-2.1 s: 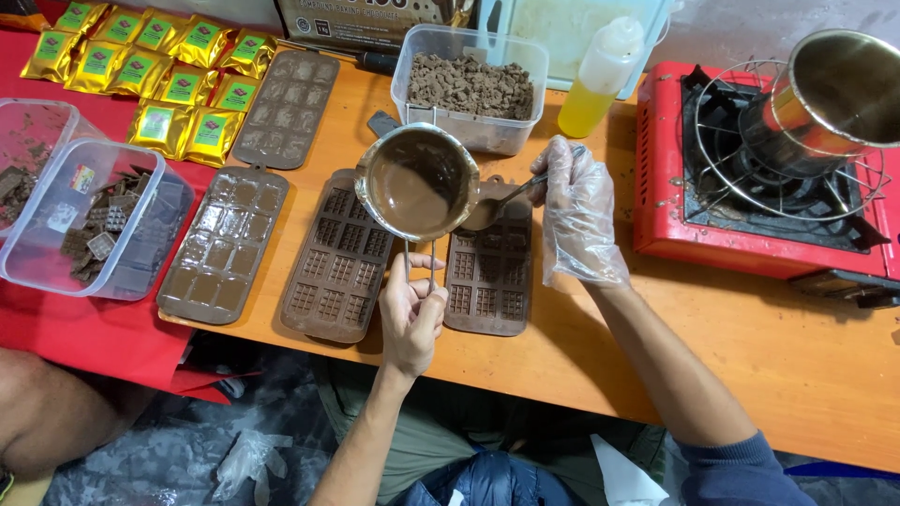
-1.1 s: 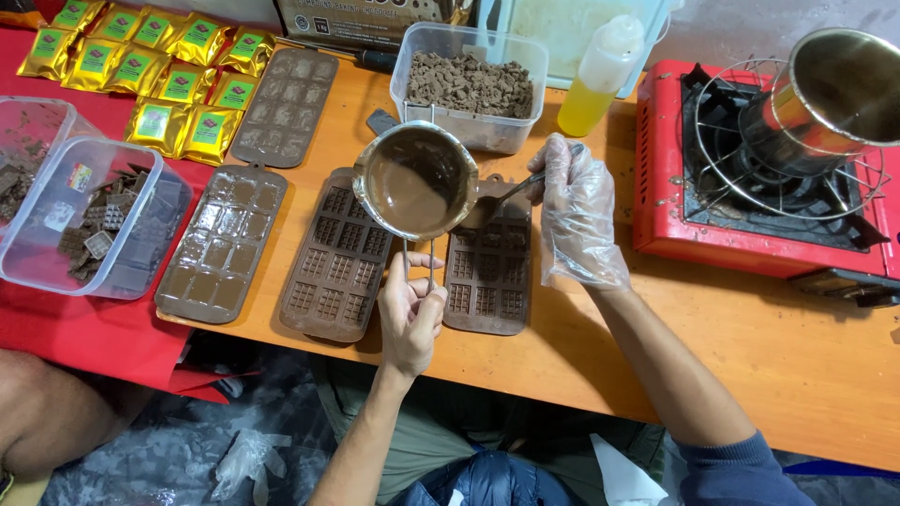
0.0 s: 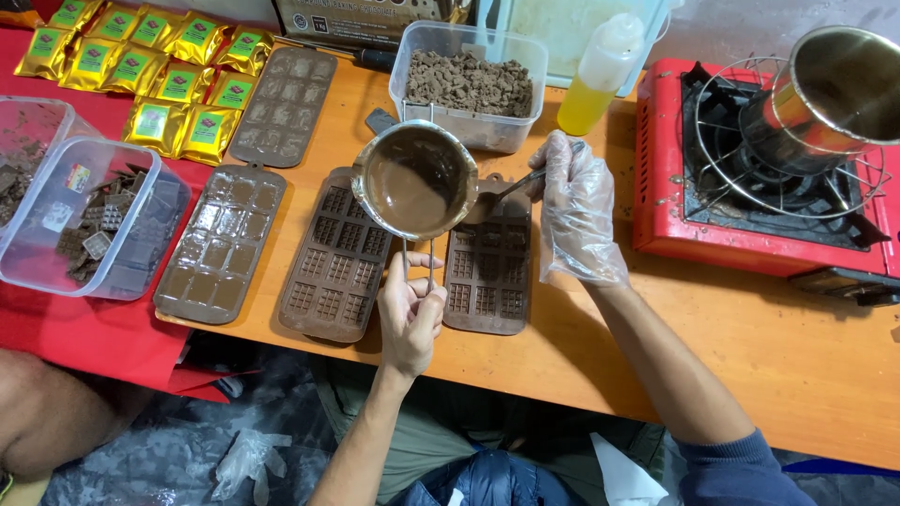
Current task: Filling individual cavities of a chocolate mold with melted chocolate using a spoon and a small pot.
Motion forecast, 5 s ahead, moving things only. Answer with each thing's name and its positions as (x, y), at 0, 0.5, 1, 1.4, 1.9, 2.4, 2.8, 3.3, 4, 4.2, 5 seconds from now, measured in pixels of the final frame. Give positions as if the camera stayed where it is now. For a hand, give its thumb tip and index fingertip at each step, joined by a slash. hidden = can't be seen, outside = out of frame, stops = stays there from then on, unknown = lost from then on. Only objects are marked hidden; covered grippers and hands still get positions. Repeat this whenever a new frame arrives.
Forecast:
left hand: (439, 296)/(440, 271) (439, 295)/(440, 271) (439, 296)/(440, 272) (438, 296)/(440, 270) (440, 297)/(440, 269) (437, 297)/(439, 271) (429, 283)/(439, 268) stops

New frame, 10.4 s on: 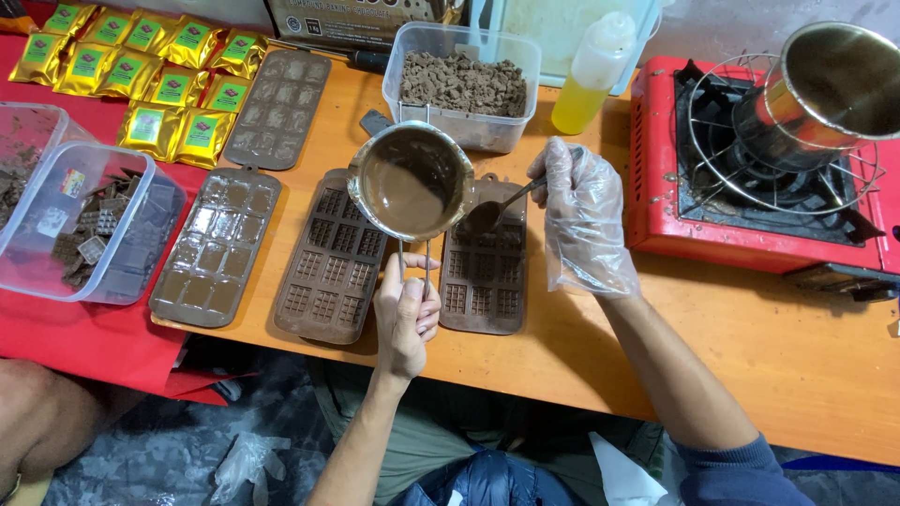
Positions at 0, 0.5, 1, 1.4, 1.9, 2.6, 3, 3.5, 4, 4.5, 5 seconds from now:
metal spoon: (517, 194) (525, 197) (523, 198) (524, 197) (502, 170) (471, 185) (482, 184) (480, 189) (487, 192) (499, 171) (499, 170)
right hand: (555, 141)/(532, 175) (561, 157)/(552, 167) (560, 159)/(552, 170) (560, 159)/(555, 167) (556, 106)/(544, 133) (497, 128)/(483, 162) (511, 130)/(508, 147) (513, 128)/(506, 156) (513, 134)/(512, 157) (540, 117)/(529, 136) (556, 114)/(532, 139)

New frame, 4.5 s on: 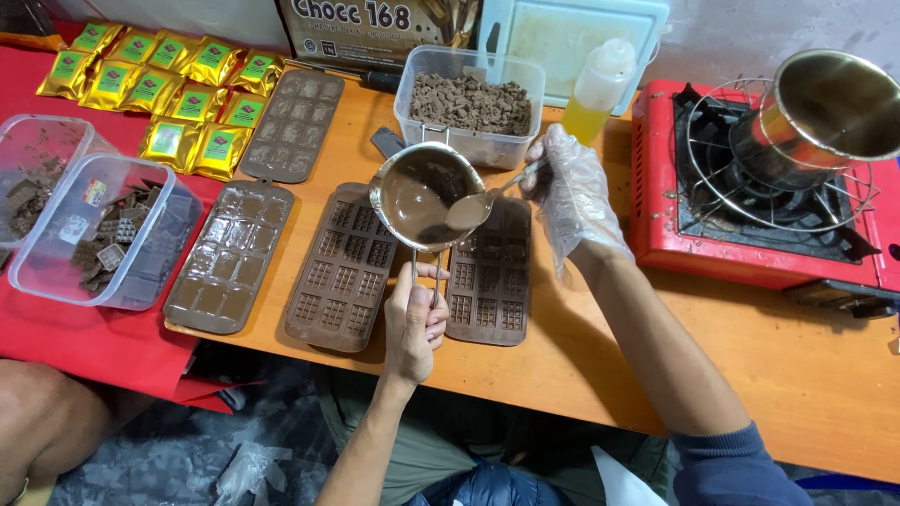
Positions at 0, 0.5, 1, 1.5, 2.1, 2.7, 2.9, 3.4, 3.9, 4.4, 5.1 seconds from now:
metal spoon: (505, 187) (505, 185) (531, 195) (549, 201) stops
right hand: (545, 136)/(534, 153) (560, 134)/(537, 157) (580, 155)/(564, 173) (605, 154)/(591, 173) (601, 158)/(588, 178) (595, 158)/(579, 181) stops

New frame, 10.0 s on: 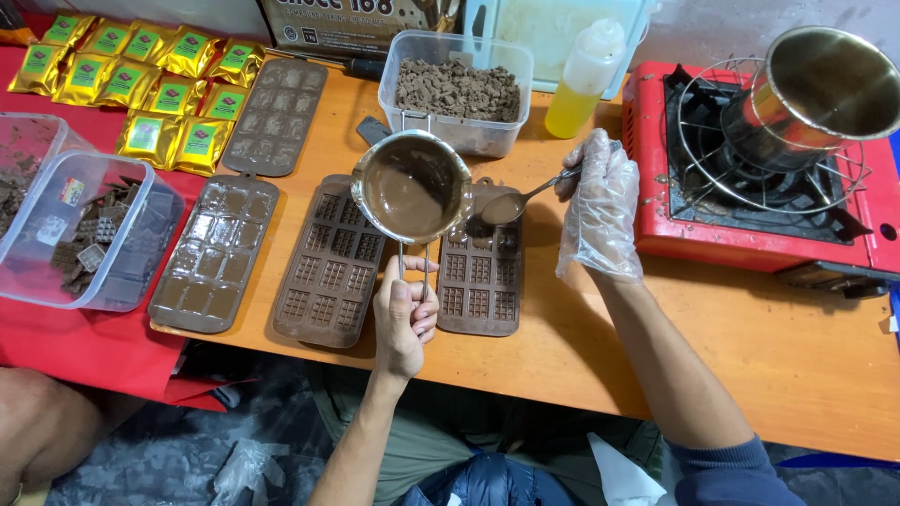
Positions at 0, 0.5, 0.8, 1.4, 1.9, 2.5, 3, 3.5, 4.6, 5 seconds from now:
right hand: (586, 138)/(569, 160) (590, 136)/(573, 161) (593, 135)/(573, 162) (593, 136)/(572, 166) (593, 139)/(573, 166) (598, 133)/(576, 162) (592, 135)/(573, 160) (592, 143)/(578, 163) (598, 155)/(584, 176) (598, 156)/(584, 177)

